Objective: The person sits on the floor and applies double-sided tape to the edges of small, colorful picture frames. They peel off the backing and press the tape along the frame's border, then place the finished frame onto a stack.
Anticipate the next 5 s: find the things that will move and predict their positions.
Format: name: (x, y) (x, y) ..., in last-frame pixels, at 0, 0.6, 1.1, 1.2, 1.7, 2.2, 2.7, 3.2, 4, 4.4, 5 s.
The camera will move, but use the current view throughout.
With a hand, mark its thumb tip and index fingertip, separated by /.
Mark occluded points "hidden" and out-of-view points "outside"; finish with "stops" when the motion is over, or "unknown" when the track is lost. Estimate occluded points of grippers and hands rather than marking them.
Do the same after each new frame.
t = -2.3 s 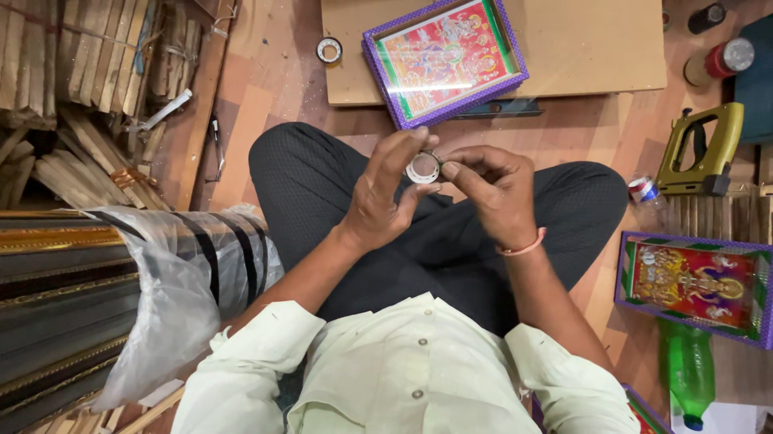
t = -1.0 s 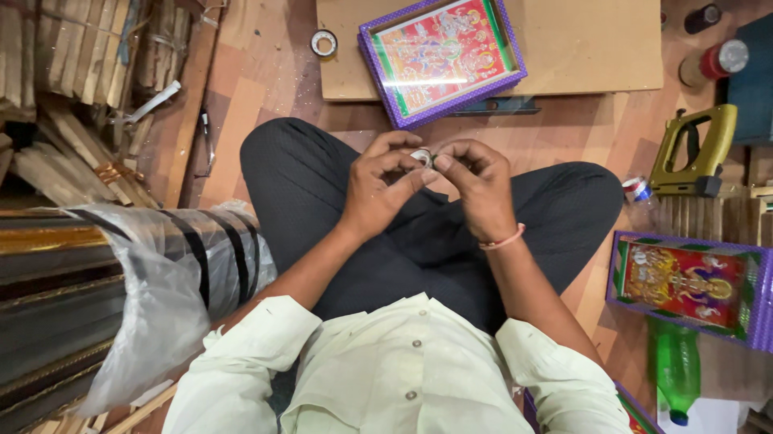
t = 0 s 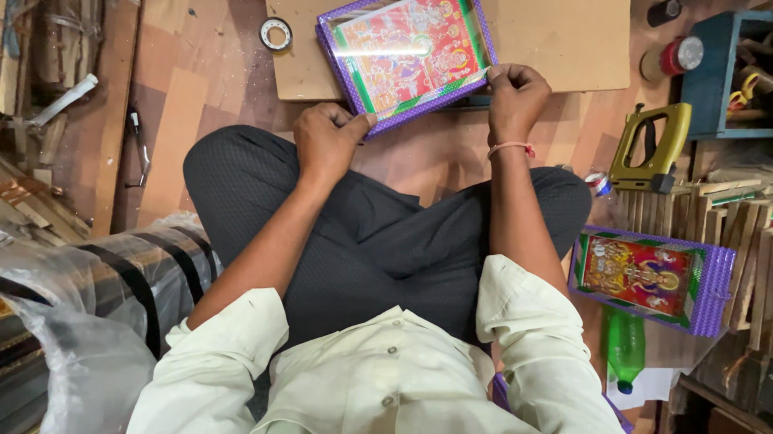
left hand: (368, 117)/(352, 133) (372, 118)/(353, 111) (373, 120)/(359, 111) (373, 121)/(359, 111) (371, 121)/(358, 116) (369, 119)/(358, 117) (368, 108)/(354, 104) (365, 113)/(354, 108) (365, 121)/(354, 116) (362, 122)/(359, 120) (359, 126)/(357, 127)
right hand: (495, 69)/(494, 72) (494, 69)/(501, 59) (493, 69)/(500, 59) (494, 68)/(500, 59) (490, 66)/(496, 61) (384, 114)/(459, 97) (488, 83)/(488, 86) (490, 109)/(494, 101) (460, 112)/(465, 97) (394, 145)/(400, 115) (380, 144)/(380, 116)

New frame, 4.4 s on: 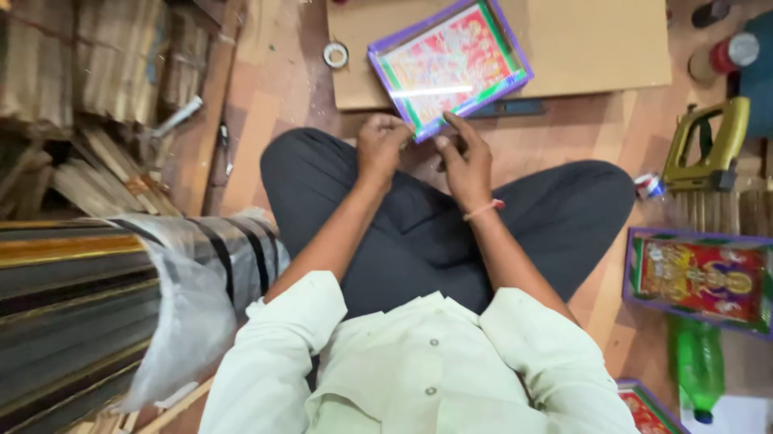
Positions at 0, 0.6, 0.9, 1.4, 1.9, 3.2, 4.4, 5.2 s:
small roll of green decorative tape: (405, 140) (403, 145) (402, 144) (384, 138) hidden (430, 161) (408, 137) hidden
purple-bordered picture frame: (451, 64) (448, 63) (448, 63) (447, 62) (452, 56) (439, 60) (433, 57) (432, 59)
left hand: (411, 124)/(408, 122) (407, 127)/(406, 129) (407, 128)/(406, 130) (385, 102)/(391, 107) (384, 45)/(367, 41) (452, 170)/(420, 113) (429, 130)/(407, 144) (430, 130)/(412, 126)
right hand: (440, 142)/(445, 114) (427, 142)/(427, 117) (427, 140)/(428, 114) (488, 109)/(500, 88) (528, 72)/(539, 78) (487, 137)/(480, 128) (508, 89)/(508, 91) (507, 85)/(508, 86)

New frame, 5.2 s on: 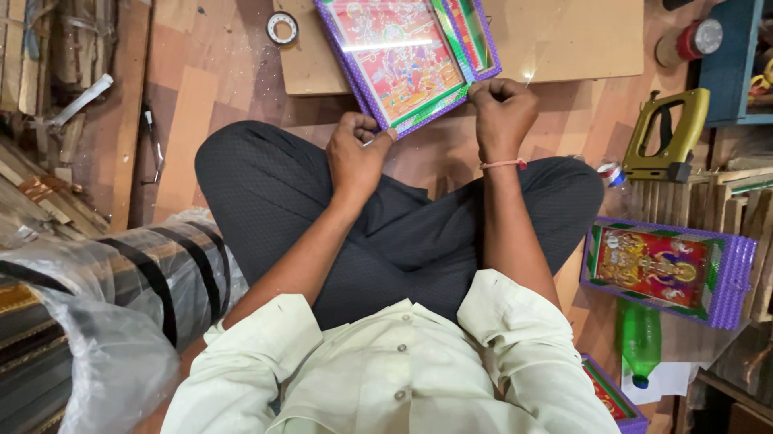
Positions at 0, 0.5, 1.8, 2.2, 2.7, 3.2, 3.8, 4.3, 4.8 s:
small roll of green decorative tape: hidden hidden hidden hidden hidden (381, 138) (364, 147) stops
left hand: (393, 134)/(372, 128) (391, 134)/(373, 128) (388, 131)/(373, 131) (391, 130)/(373, 130) (386, 135)/(371, 133) (384, 136)/(377, 131) (367, 125)/(373, 127) (344, 29)/(334, 24) (349, 13)/(331, 29)
right hand: (475, 86)/(477, 86) (475, 87)/(480, 87) (429, 106)/(471, 96) (509, 85)/(543, 92) (500, 104)/(505, 97) (401, 155)/(405, 119) (411, 151)/(419, 117) (542, 70)/(556, 59) (399, 120)/(401, 119)

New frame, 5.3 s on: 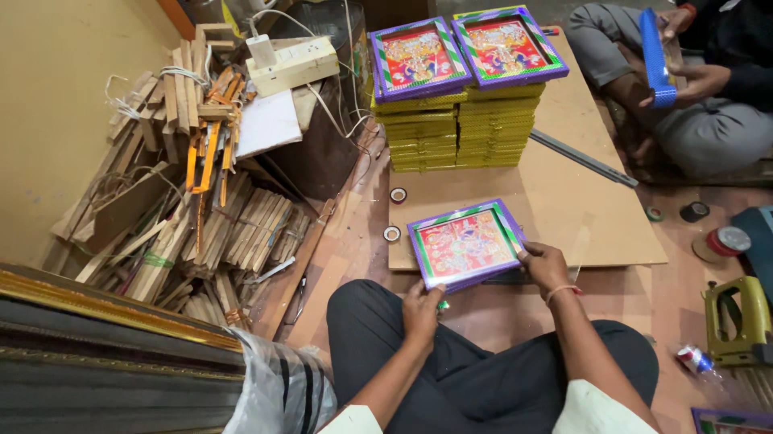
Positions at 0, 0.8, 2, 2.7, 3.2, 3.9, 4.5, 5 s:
small roll of green decorative tape: (441, 306) (456, 297) (461, 300) (430, 289) stops
left hand: (433, 280)/(428, 271) (470, 308)/(448, 260) (465, 302)/(454, 308) (447, 282)/(433, 283) (449, 280)/(434, 278) (448, 282)/(435, 278) (448, 284)/(436, 278) (447, 285)/(429, 274)
right hand: (520, 251)/(520, 241) (513, 290)/(502, 284) (487, 293)/(486, 296) (539, 248)/(539, 251) (539, 246)/(540, 250) (534, 247)/(540, 242) (537, 246)/(541, 242) (504, 259)/(550, 252)

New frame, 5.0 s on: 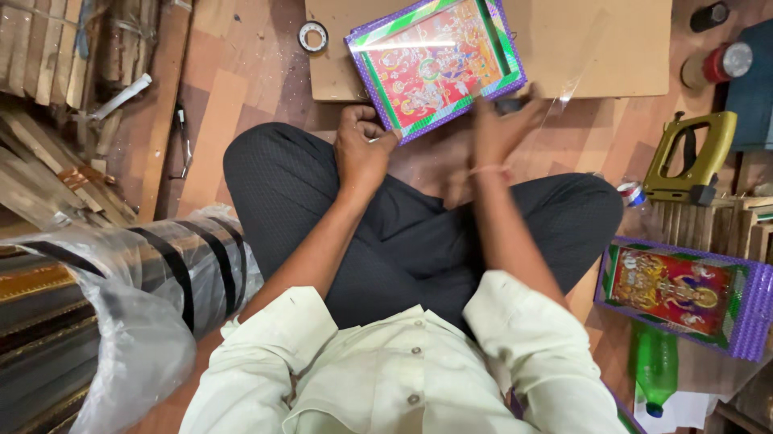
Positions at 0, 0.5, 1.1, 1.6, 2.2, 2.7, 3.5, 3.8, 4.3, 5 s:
small roll of green decorative tape: (374, 139) hidden hidden hidden (371, 138) (352, 76) (411, 183) (408, 174) (405, 175) hidden
purple-bordered picture frame: (434, 65) (432, 63) (432, 65) (433, 67) (433, 66) (434, 64) (399, 60) (396, 66) (395, 71) (397, 60)
left hand: (397, 131)/(373, 113) (397, 129)/(370, 111) (395, 130)/(370, 114) (385, 129)/(379, 117) (369, 104)/(373, 101) (368, 68)/(352, 40) (412, 177)/(388, 133) (425, 190)/(399, 129) (424, 182)/(402, 129) (404, 143)/(381, 158)
right hand: (473, 89)/(535, 82) (554, 76)/(587, 84) (499, 104)/(523, 81) (406, 150)/(407, 118) (453, 134)/(469, 100) (497, 107)/(510, 104) (487, 98)/(493, 86) (444, 166)/(432, 159) (432, 168)/(426, 166) (486, 91)/(488, 92)

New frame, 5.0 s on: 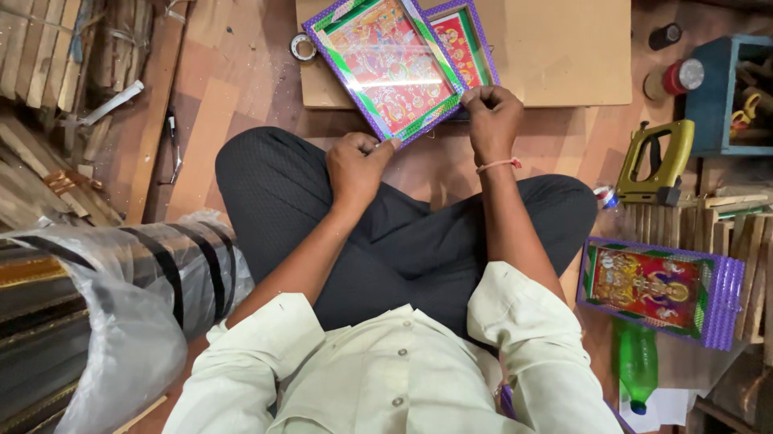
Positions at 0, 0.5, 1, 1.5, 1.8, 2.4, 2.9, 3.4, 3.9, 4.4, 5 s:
left hand: (393, 144)/(372, 158) (396, 141)/(375, 156) (396, 141)/(376, 158) (395, 142)/(379, 154) (394, 139)/(380, 139) (393, 140)/(380, 141) (395, 136)/(376, 135) (389, 138)/(361, 116) (390, 137)/(364, 116) (385, 137)/(371, 115) (382, 137)/(371, 117)
right hand: (469, 96)/(470, 98) (467, 93)/(470, 94) (467, 95)/(470, 95) (459, 98)/(471, 85) (465, 92)/(471, 84) (466, 91)/(471, 86) (396, 137)/(477, 107) (488, 84)/(495, 88) (516, 111)/(517, 105) (410, 153)/(412, 125) (405, 152)/(405, 127)

